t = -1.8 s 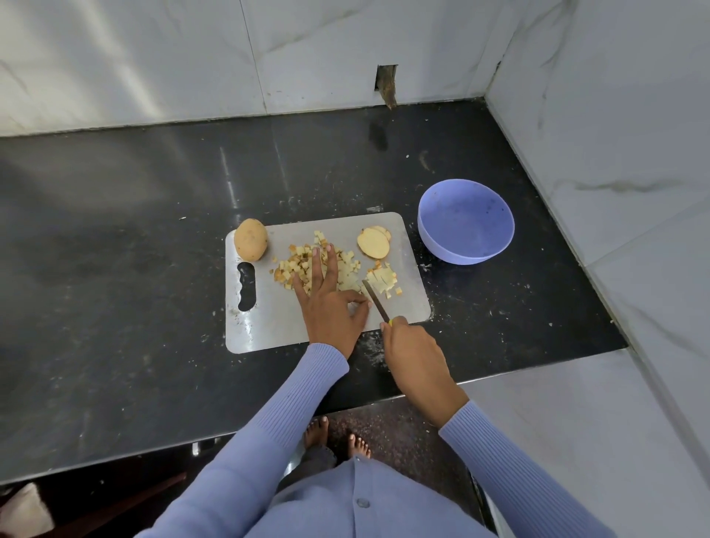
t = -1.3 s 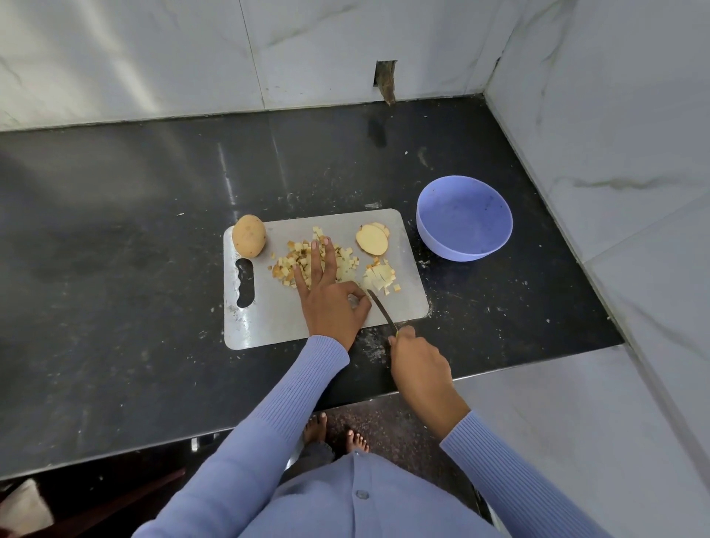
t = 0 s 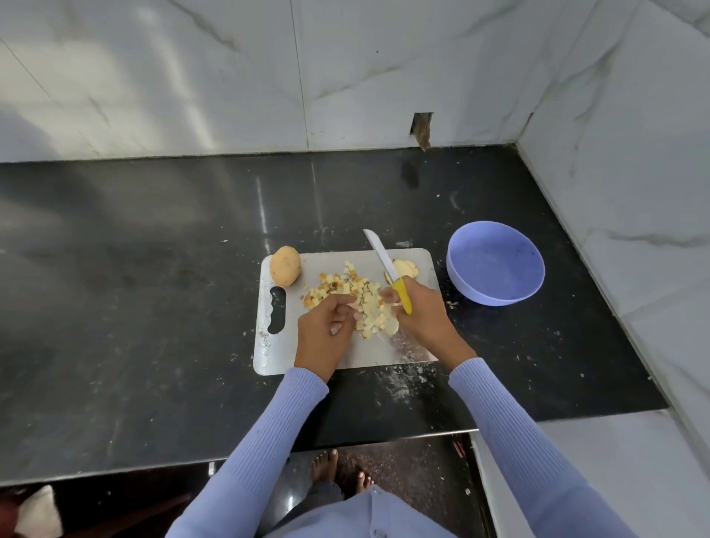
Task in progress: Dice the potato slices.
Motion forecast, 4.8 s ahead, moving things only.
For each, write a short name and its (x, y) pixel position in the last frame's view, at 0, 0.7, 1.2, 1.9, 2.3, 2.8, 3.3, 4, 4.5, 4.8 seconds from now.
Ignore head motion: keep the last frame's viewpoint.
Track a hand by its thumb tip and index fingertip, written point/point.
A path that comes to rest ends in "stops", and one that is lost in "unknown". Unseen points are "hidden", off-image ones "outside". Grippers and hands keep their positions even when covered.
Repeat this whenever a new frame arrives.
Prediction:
yellow-handled knife: (392, 271) (397, 274) (396, 267) (437, 275) (441, 278) (442, 290) (453, 305) (433, 338) (432, 341) (436, 351)
stack of potato slices: (404, 270) (404, 270) (404, 270) (401, 272) (411, 295) (413, 330) (416, 328) (411, 322) stops
left hand: (353, 315)/(356, 301) (342, 304)/(356, 293) (350, 301)/(362, 292) (408, 276)/(395, 266) (424, 303)/(414, 297) (406, 329)/(409, 311) (412, 346)/(408, 333) (409, 341)/(399, 324) (408, 339)/(401, 326) (409, 338)/(401, 331)
right hand: (398, 305)/(391, 295) (387, 314)/(394, 299) (393, 291)/(397, 294) (425, 302)/(431, 299) (425, 306)/(432, 293) (420, 326)/(436, 318) (439, 322)/(451, 333) (433, 345)/(435, 357) (433, 346)/(438, 350) (437, 359)/(444, 360)

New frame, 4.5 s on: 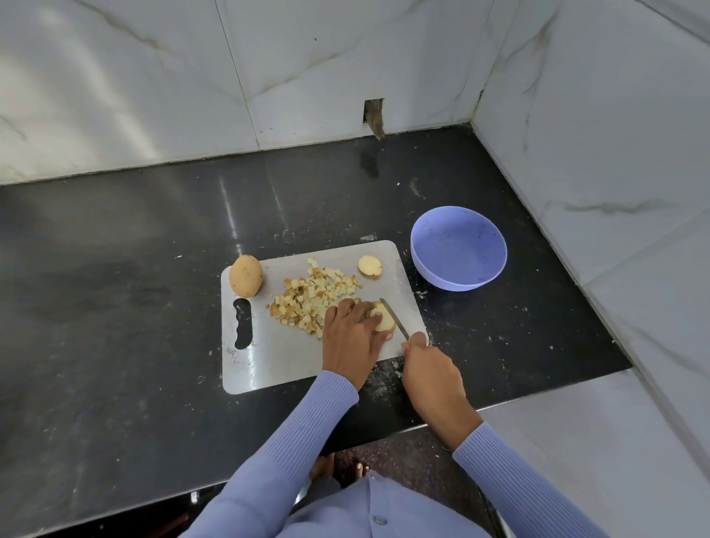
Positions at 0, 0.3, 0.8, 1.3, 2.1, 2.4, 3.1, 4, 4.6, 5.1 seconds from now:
yellow-handled knife: (405, 334) (410, 343) (415, 342) (397, 329) (409, 342) (396, 332) (412, 352) (400, 348) (402, 349) (389, 337)
left hand: (381, 334)/(373, 323) (382, 334)/(374, 328) (380, 333)/(374, 329) (382, 333)/(373, 330) (379, 335)/(374, 331) (379, 335)/(374, 332) (378, 334)/(374, 332) (372, 339)/(374, 336) (371, 335)/(370, 333) (366, 330)/(363, 330)
right hand: (406, 340)/(412, 343) (411, 352)/(418, 352) (413, 346)/(420, 357) (399, 336)/(404, 336) (406, 345)/(413, 356) (396, 336)/(403, 339) (415, 362)/(424, 371) (402, 357)/(408, 362) (401, 354)/(409, 363) (389, 345)/(396, 347)

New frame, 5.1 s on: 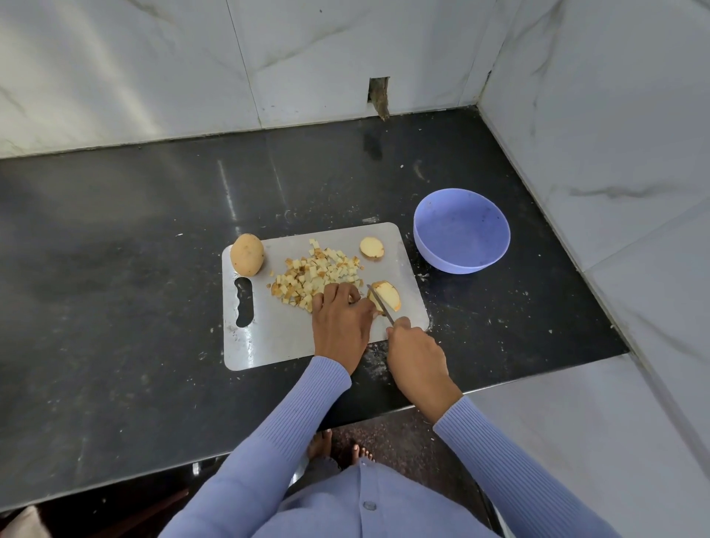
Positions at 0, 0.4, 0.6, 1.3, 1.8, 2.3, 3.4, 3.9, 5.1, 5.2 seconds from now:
yellow-handled knife: (389, 318) (408, 346) (409, 341) (391, 325) (409, 344) (441, 332) (408, 323) (401, 307) (396, 315) (401, 325)
left hand: (367, 311)/(364, 311) (368, 309)/(365, 311) (366, 310)/(365, 311) (367, 315)/(366, 310) (368, 315)/(367, 312) (375, 299)/(399, 290) (388, 294)/(381, 288) (383, 297)/(380, 287) (377, 310)/(376, 307) (378, 308)/(377, 307)
right hand: (390, 326)/(397, 328) (410, 357)/(417, 365) (409, 346)/(415, 354) (392, 329)/(399, 336) (413, 355)/(421, 362) (437, 341)/(442, 355) (409, 334)/(416, 339) (399, 310)/(406, 321) (396, 322)/(403, 332) (403, 336)/(410, 344)

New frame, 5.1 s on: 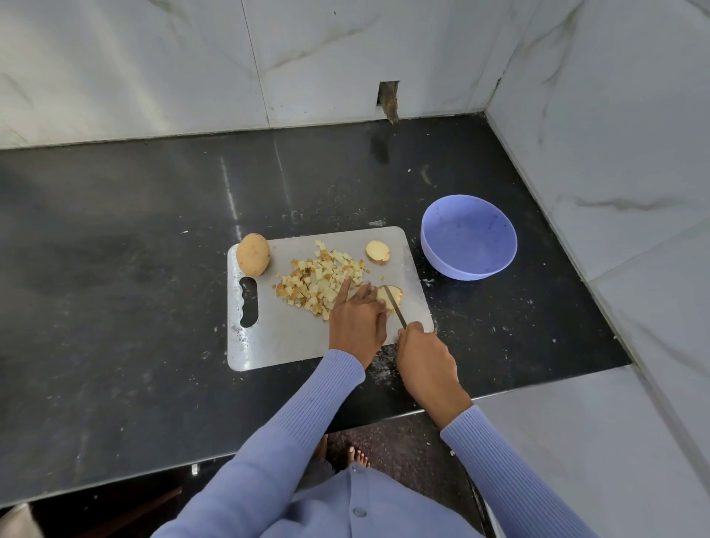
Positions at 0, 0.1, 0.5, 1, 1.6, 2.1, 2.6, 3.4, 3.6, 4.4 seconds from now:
yellow-handled knife: (402, 319) (406, 330) (413, 329) (395, 315) (415, 349) (395, 319) (392, 320) (427, 340) (419, 292) (375, 253)
stack of potato slices: (388, 296) (388, 297) (388, 298) (388, 298) (388, 299) (388, 299) (389, 299) (388, 300) (388, 300) (365, 296)
left hand: (382, 314)/(381, 311) (383, 312)/(383, 311) (383, 312)/(381, 307) (379, 309)/(379, 309) (378, 314)/(380, 313) (374, 313)/(374, 312) (374, 313)/(374, 312) (367, 304)/(371, 300) (351, 300)/(358, 288) (353, 311)/(354, 286)
right hand: (401, 327)/(408, 337) (408, 341)/(415, 348) (412, 336)/(417, 353) (397, 321)/(404, 325) (414, 358)/(422, 368) (393, 322)/(400, 334) (395, 327)/(401, 331) (420, 349)/(433, 363) (409, 320)/(424, 315) (371, 292)/(371, 273)

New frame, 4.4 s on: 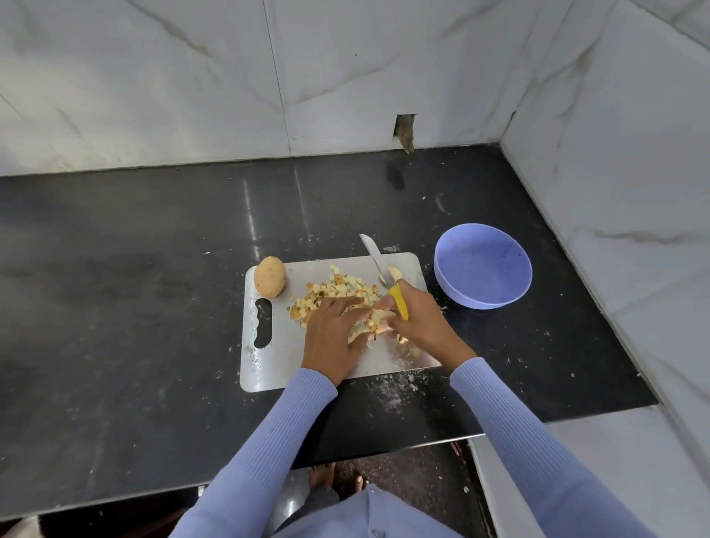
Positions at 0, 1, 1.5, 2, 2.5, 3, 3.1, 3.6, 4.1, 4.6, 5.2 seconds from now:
yellow-handled knife: (388, 278) (378, 273) (415, 296) (415, 262) (398, 247) (417, 322) (430, 321) (454, 322) (434, 346) (424, 354) (435, 365)
stack of potato slices: (377, 322) (366, 313) hidden hidden hidden hidden hidden hidden hidden hidden hidden
small potato end piece: (392, 275) (392, 275) (392, 275) (392, 275) (390, 275) (405, 335) (410, 336) (410, 336) (403, 336) stops
left hand: (364, 336)/(366, 311) (342, 307)/(360, 296) (344, 311)/(353, 300) (364, 322)/(358, 315) (337, 316)/(347, 304) (370, 326)/(382, 313) (380, 331)/(395, 317) (410, 350)/(411, 340) (401, 344)/(403, 332) stops
right hand: (383, 318)/(384, 299) (373, 300)/(379, 289) (399, 355)/(416, 327) (406, 281)/(412, 275) (392, 266)/(401, 257) (415, 336)/(419, 339) (428, 343)/(426, 341) (440, 340)/(447, 346) (433, 352)/(435, 366) (423, 360)/(429, 369) (435, 374)/(440, 383)

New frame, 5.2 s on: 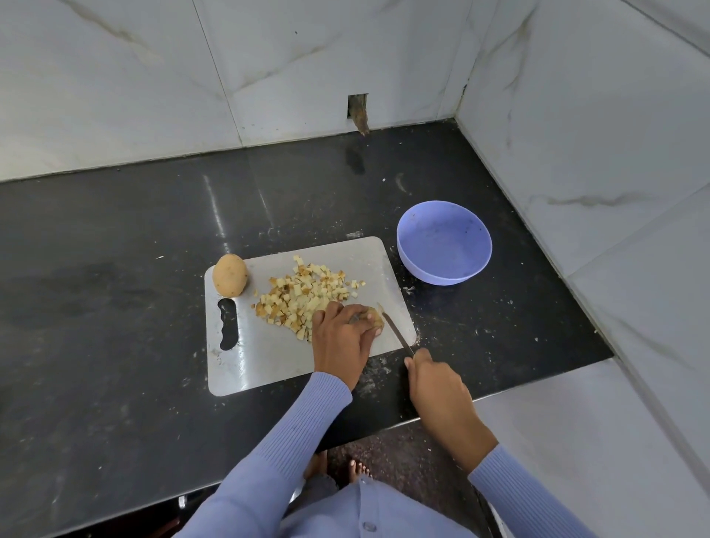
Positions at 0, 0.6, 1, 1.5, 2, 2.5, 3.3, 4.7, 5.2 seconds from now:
yellow-handled knife: (406, 346) (393, 337) (407, 358) (395, 336) (385, 332) (402, 351) (387, 343) (384, 338) (400, 356)
left hand: (370, 328)/(369, 321) (370, 332)/(368, 324) (368, 329)/(367, 323) (367, 334)/(367, 327) (366, 330)/(365, 326) (365, 334)/(366, 329) (362, 338)/(361, 331) (357, 325)/(357, 323) (367, 337)/(366, 337)
right hand: (406, 355)/(412, 363) (391, 342)/(397, 349) (407, 369)/(415, 377) (393, 342)/(400, 354) (390, 346)/(394, 345) (402, 360)/(409, 370) (392, 356)/(397, 357) (386, 344)/(395, 349) (403, 366)/(411, 369)

